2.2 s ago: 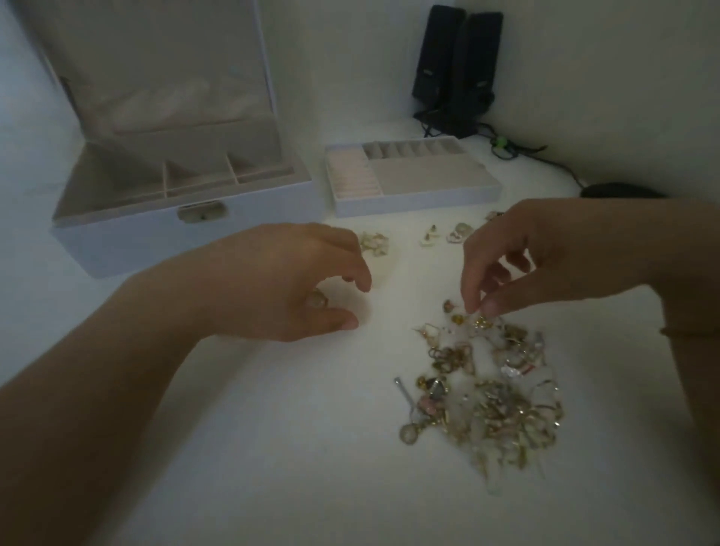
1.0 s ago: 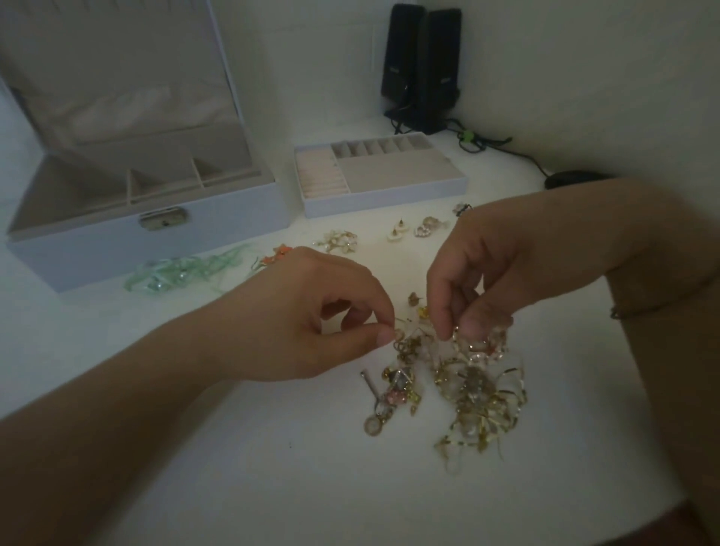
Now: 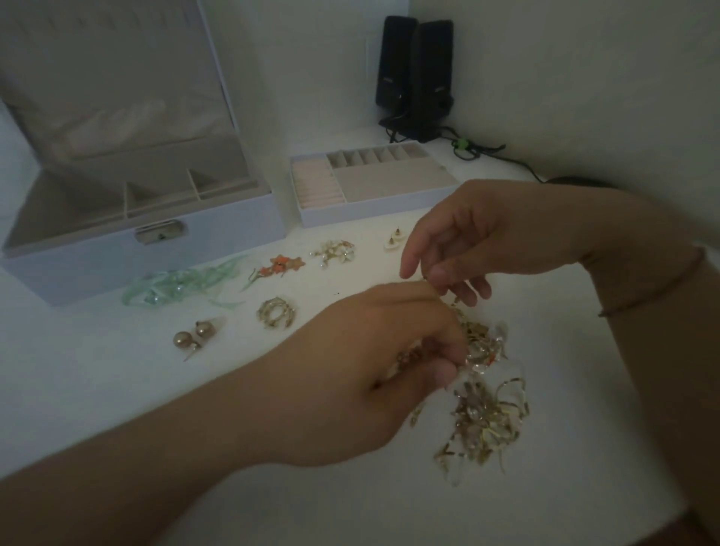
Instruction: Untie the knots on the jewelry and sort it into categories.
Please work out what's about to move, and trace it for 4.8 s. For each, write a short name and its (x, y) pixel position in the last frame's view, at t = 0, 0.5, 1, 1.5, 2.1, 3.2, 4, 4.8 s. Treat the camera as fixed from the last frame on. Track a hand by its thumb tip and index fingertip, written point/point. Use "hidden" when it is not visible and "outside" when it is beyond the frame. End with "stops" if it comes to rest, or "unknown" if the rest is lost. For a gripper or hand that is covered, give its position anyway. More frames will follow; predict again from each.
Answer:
twisted gold hoop earring: (448, 293) (424, 278) (417, 275) (415, 273) (388, 259) (335, 298) stops
twisted gold hoop earring: (414, 356) (399, 352) (383, 349) (349, 343) (347, 280) (337, 304) stops
pale flower hoop earring: hidden hidden hidden hidden hidden (386, 332) (381, 292) (364, 246)
left hand: (450, 358)/(454, 366) (443, 344)/(453, 345) (423, 314)/(425, 323) (401, 309)/(390, 320) (344, 266)/(366, 252) (343, 316)/(348, 203) (355, 228)/(374, 230) (364, 246)/(360, 251)
right hand: (427, 274)/(402, 273) (417, 261)/(399, 262) (410, 260)/(397, 263) (409, 257)/(393, 260) (374, 246)/(367, 248) (384, 334)/(365, 332) (388, 288)/(387, 283) (412, 330)/(404, 327)

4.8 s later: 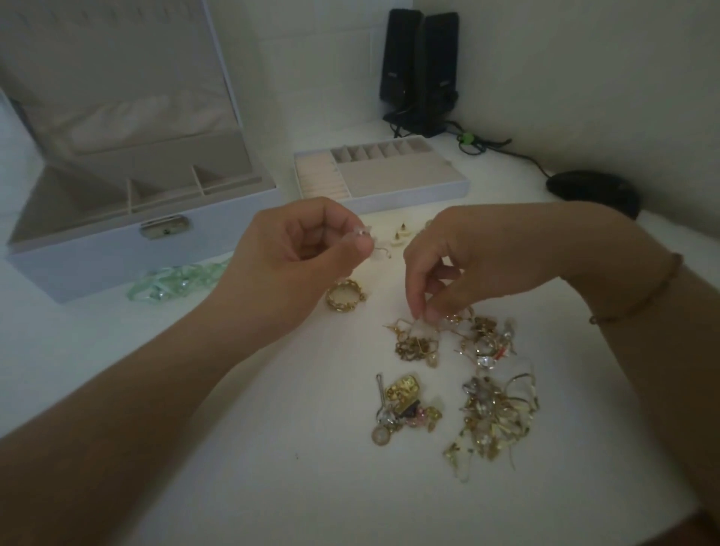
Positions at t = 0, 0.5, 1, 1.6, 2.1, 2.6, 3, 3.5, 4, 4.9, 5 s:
pale flower hoop earring: (371, 241) (367, 242) (365, 251) (391, 268) stops
pale flower hoop earring: (425, 325) (401, 258) (390, 252) (399, 267) (400, 273) stops
small amber stud earring: (417, 303) (417, 303) (417, 303) (417, 303) (417, 303) (417, 302) (399, 279) (393, 282) (398, 296) hidden hidden
left hand: (372, 240)/(367, 246) (380, 255)/(364, 238) (384, 258)/(367, 241) (359, 244)/(363, 238) (366, 273)/(374, 257) (372, 278)/(381, 266) (393, 270)/(386, 241) (389, 272)/(390, 269) (399, 301)/(409, 273) (392, 346)/(413, 323) (392, 350)/(411, 324)
right hand: (420, 325)/(412, 323) (394, 248)/(388, 238) (388, 241)/(377, 223) (400, 252)/(391, 246) (413, 286)/(409, 282) (413, 301)/(402, 298) (402, 272)/(404, 240) (419, 265)/(407, 242) (506, 366)/(490, 346) (481, 284)/(464, 297) (472, 292)/(458, 299)

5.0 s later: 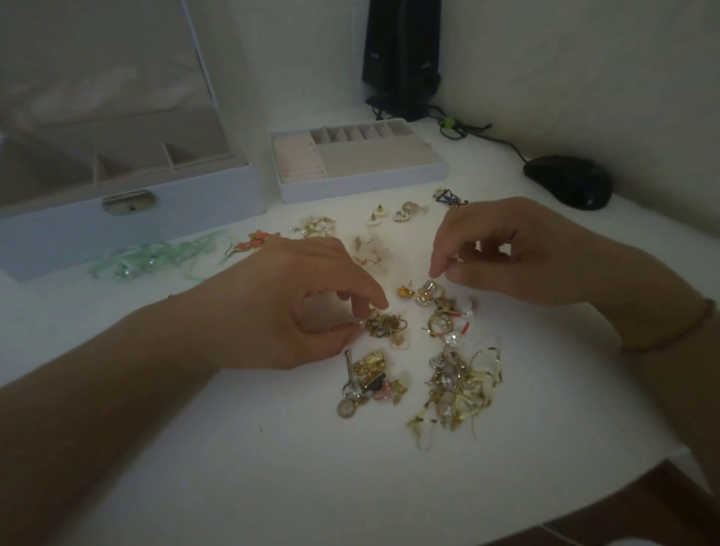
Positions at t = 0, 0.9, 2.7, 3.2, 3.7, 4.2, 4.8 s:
gold linked-ring dangle earrings: (475, 385) (475, 385) hidden hidden (449, 366) (451, 235) (428, 246)
left hand: (361, 326)/(381, 300) (376, 349)/(387, 307) (368, 329)/(379, 311) (365, 329)/(379, 310) (371, 320)/(381, 305) (363, 262)/(373, 225) (377, 293)/(387, 254)
right hand: (441, 269)/(428, 275) (461, 316)/(461, 300) unknown

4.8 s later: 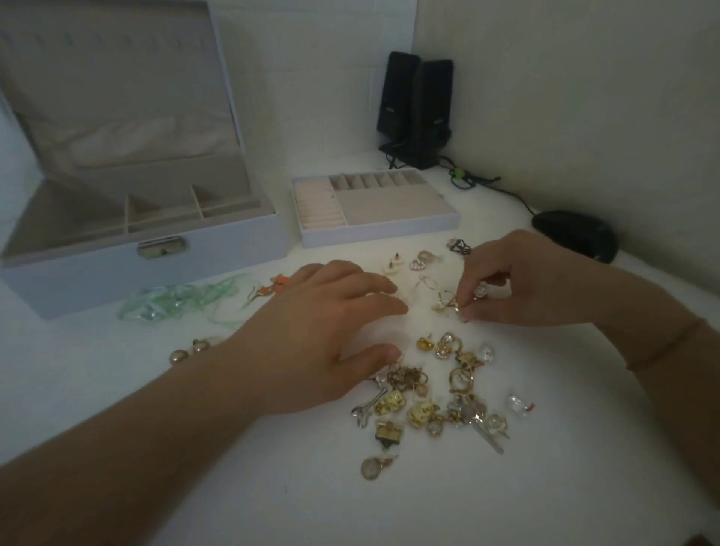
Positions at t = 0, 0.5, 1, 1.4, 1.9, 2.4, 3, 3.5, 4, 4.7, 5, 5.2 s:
small pale gold earrings: (495, 424) (495, 424) (495, 424) (490, 414) (519, 271) (518, 275) (518, 279) (502, 287) stops
crystal earring with red tip: (519, 405) (519, 405) (519, 405) (519, 405) (519, 405) (519, 405) (519, 405) (522, 406) (510, 382) (236, 366) (235, 370) (226, 376)
crystal earring with red tip: (486, 353) (486, 353) (486, 353) (486, 353) (486, 353) (486, 353) (486, 353) hidden hidden (190, 400) (182, 402) (186, 398)
left hand: (400, 346)/(407, 305) (398, 335)/(406, 310) (429, 396)/(437, 355) (432, 408)/(441, 358) (428, 379)/(432, 350) (426, 367)/(429, 343) (491, 473)/(499, 338) (512, 518)/(528, 375) (520, 466)/(510, 398) (186, 421)/(200, 406) (172, 411)/(175, 397) (171, 403)/(182, 380)
right hand: (460, 318)/(458, 312) (472, 300)/(472, 286) (512, 453)/(491, 417) (502, 416)/(499, 408) (501, 267)/(504, 274) (496, 266)/(475, 262) (498, 280)/(485, 280) (519, 427)/(498, 381) (513, 379)/(509, 383) (221, 378)/(196, 365) (206, 393)/(215, 374) (199, 403)/(212, 379)

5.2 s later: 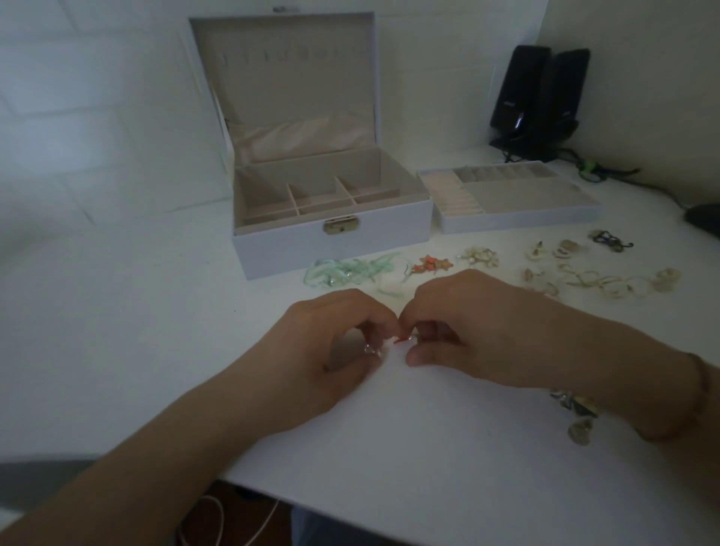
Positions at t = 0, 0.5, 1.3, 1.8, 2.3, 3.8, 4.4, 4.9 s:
crystal earring with red tip: (408, 337) (407, 341) (413, 345) (410, 346) (410, 348) (406, 351) hidden hidden
crystal earring with red tip: (374, 351) (373, 356) (369, 350) (367, 345) hidden (389, 356) hidden hidden
left hand: (375, 351)/(390, 332) (379, 361)/(390, 356) (391, 371)/(395, 362) (382, 349)/(393, 343) (361, 348)/(398, 349) (402, 369)/(386, 354) (482, 328)/(470, 312) (541, 347)/(549, 354)
right hand: (398, 354)/(399, 337) (399, 354)/(397, 338) (404, 356)/(406, 341) (402, 359)/(402, 343) (402, 361)/(402, 344) (395, 370)/(403, 340) (600, 156)/(590, 150) (589, 344)/(558, 335)

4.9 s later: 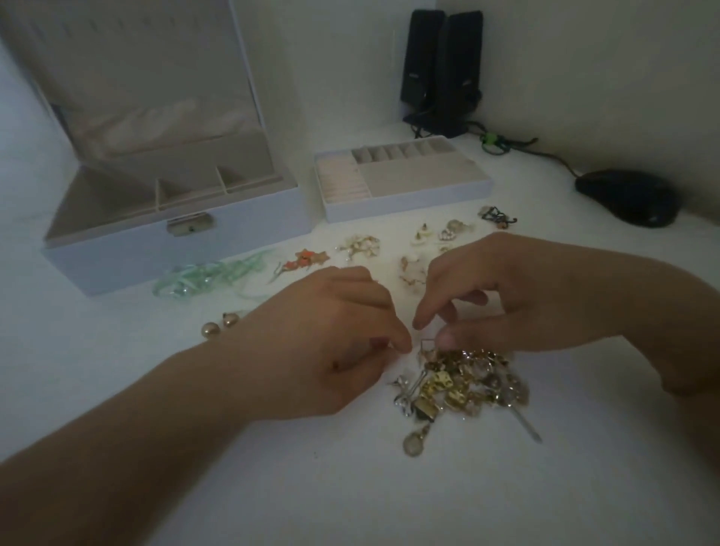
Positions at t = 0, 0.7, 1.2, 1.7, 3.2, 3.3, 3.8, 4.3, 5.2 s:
square gold drop earring: (429, 348) (435, 319) (407, 326) (399, 320) (290, 387) (290, 387) (290, 387) hidden hidden
square gold drop earring: hidden (471, 377) (471, 377) (470, 374) (328, 365) (328, 365) hidden hidden hidden
textured gold earring: (441, 381) (441, 381) (441, 381) (441, 381) (441, 381) (441, 381) (437, 385) (383, 313) (384, 351)
left hand: (390, 347)/(404, 352) (444, 312)/(420, 309) (401, 312)/(401, 322) (389, 306)/(388, 315) (341, 336)/(356, 321) (349, 359)/(362, 342) (330, 371)/(343, 363) (412, 330)/(392, 324) (397, 363)/(383, 353)
right hand: (428, 341)/(409, 331) (424, 304)/(424, 314) (437, 334)/(437, 320) (473, 392)/(455, 364) (381, 306)/(355, 302) (409, 320)/(383, 325) (436, 400)/(415, 376) (389, 330)/(378, 320) (444, 449)/(452, 387)

